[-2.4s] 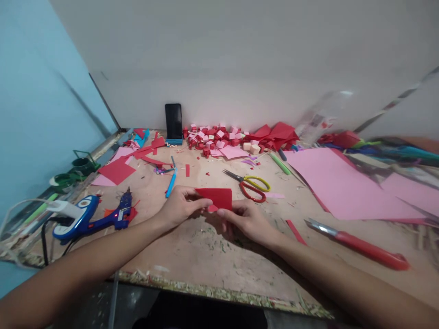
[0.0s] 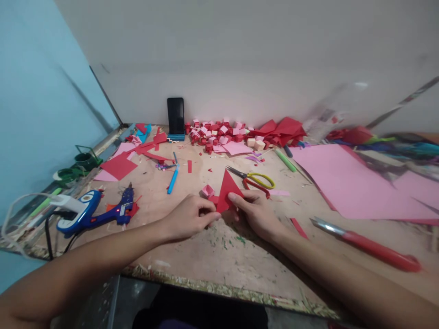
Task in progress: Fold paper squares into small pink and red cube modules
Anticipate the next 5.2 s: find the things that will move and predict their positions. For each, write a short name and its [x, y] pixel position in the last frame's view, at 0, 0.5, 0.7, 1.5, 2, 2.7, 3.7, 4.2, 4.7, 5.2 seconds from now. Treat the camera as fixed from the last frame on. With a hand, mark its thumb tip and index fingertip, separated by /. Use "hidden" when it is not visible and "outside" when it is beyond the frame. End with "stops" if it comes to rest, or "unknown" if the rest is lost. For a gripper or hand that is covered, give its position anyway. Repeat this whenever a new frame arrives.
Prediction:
folded red paper square: [228, 190] [223, 206] [222, 205] [220, 214] [227, 197] [221, 202] [220, 196] [224, 193] stops
left hand: [222, 215]/[214, 227] [223, 208]/[218, 220] [222, 206]/[216, 221] [215, 195]/[206, 215] [222, 203]/[202, 194] [219, 201]/[216, 191] [214, 200]/[208, 178] [211, 213]/[227, 209] [217, 210]/[222, 205] [220, 209]/[222, 208]
right hand: [227, 193]/[237, 215] [222, 202]/[230, 219] [221, 208]/[230, 223] [219, 215]/[227, 229] [227, 194]/[231, 203] [223, 206]/[227, 213] [230, 193]/[227, 201] [232, 190]/[235, 202] [231, 191]/[233, 205] [222, 210]/[215, 188]

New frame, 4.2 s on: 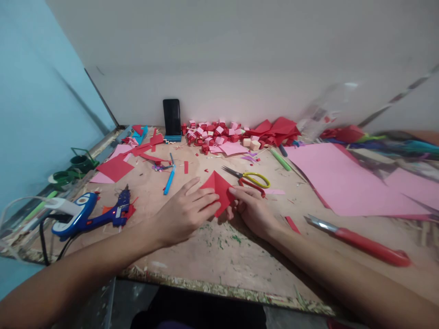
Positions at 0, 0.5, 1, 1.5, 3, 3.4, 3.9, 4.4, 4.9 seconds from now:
folded red paper square: [218, 192] [217, 194] [218, 194] [223, 195] [225, 204] [225, 205] [224, 205] [221, 211] [221, 214]
left hand: [206, 212]/[222, 208] [211, 210]/[217, 204] [214, 208]/[216, 208] [215, 215]/[221, 214] [220, 204]/[216, 206] [220, 204]/[217, 205] [218, 198]/[215, 208] [220, 206]/[217, 219] [219, 210]/[221, 218]
right hand: [226, 189]/[229, 201] [226, 191]/[228, 204] [216, 209]/[210, 188] [218, 213]/[209, 196] [218, 200]/[219, 210] [219, 201]/[219, 210] [221, 198]/[218, 210] [218, 202]/[216, 215] [225, 197]/[222, 215]

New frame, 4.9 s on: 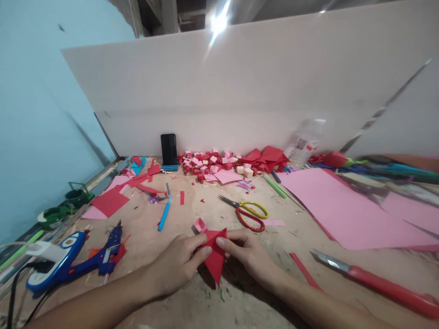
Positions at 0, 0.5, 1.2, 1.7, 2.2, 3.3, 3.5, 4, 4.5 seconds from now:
folded red paper square: [215, 254] [213, 258] [211, 248] [212, 246] [209, 241] [202, 228] [200, 226] [199, 223] [210, 245]
left hand: [213, 249]/[216, 258] [212, 250]/[202, 265] [209, 243]/[198, 261] [208, 242]/[197, 260] [205, 237]/[196, 254] [197, 225]/[191, 239] [196, 223]/[191, 236] [194, 219]/[189, 233] [206, 237]/[198, 255]
right hand: [216, 235]/[216, 255] [219, 233]/[230, 254] [210, 244]/[219, 266] [209, 248]/[215, 269] [207, 247]/[215, 268] [204, 248]/[208, 265] [204, 251]/[206, 264] [204, 251]/[205, 263] [209, 241]/[214, 261]

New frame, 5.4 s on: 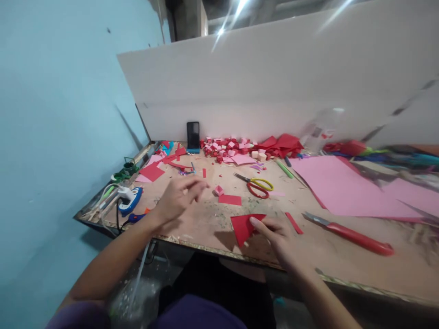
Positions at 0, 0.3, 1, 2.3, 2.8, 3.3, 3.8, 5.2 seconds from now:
folded red paper square: [244, 227] [245, 233] [246, 233] [243, 246] [248, 241] [247, 238] [247, 238] [234, 235]
blue hot glue gun: [139, 218] [155, 213] [161, 182] [164, 187] stops
left hand: [205, 186]/[210, 190] [156, 203]/[159, 200] [159, 189]/[158, 187] [232, 237]/[230, 248] [237, 307]/[241, 308] [242, 276]/[241, 274] unknown
right hand: [249, 215]/[253, 233] [249, 223]/[257, 244] [250, 224]/[261, 246] [250, 233]/[256, 254] [258, 228]/[266, 250] [257, 227]/[265, 253] [256, 226]/[264, 248] [239, 228]/[237, 245]

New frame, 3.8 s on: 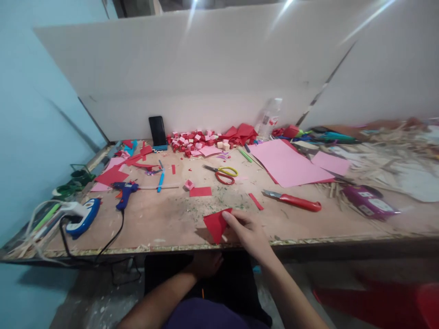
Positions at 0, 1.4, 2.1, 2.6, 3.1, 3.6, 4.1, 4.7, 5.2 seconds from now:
folded red paper square: [216, 225] [204, 225] [201, 220] [198, 216] [194, 219] [202, 224] [204, 223] [206, 224] [206, 229]
right hand: [223, 211]/[231, 230] [207, 217]/[208, 234] [204, 222]/[206, 238] [203, 228]/[202, 246] [203, 228]/[201, 207] [203, 226]/[201, 229] [205, 221]/[203, 224] [204, 220]/[202, 214] [209, 220]/[204, 215]

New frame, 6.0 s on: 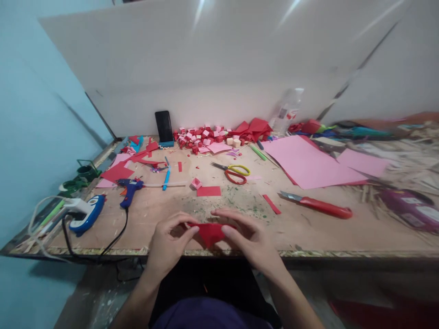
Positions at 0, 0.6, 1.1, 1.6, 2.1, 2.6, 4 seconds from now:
folded red paper square: [209, 234] [209, 234] [210, 227] [213, 225] [206, 229] [208, 230] [214, 229]
left hand: [196, 225]/[198, 224] [204, 230]/[206, 229] [205, 231]/[206, 222] [209, 235]/[209, 236] [206, 238]/[206, 237] [202, 226]/[202, 225] [211, 239]/[205, 226]
right hand: [221, 225]/[214, 216] [216, 228]/[208, 227] unknown

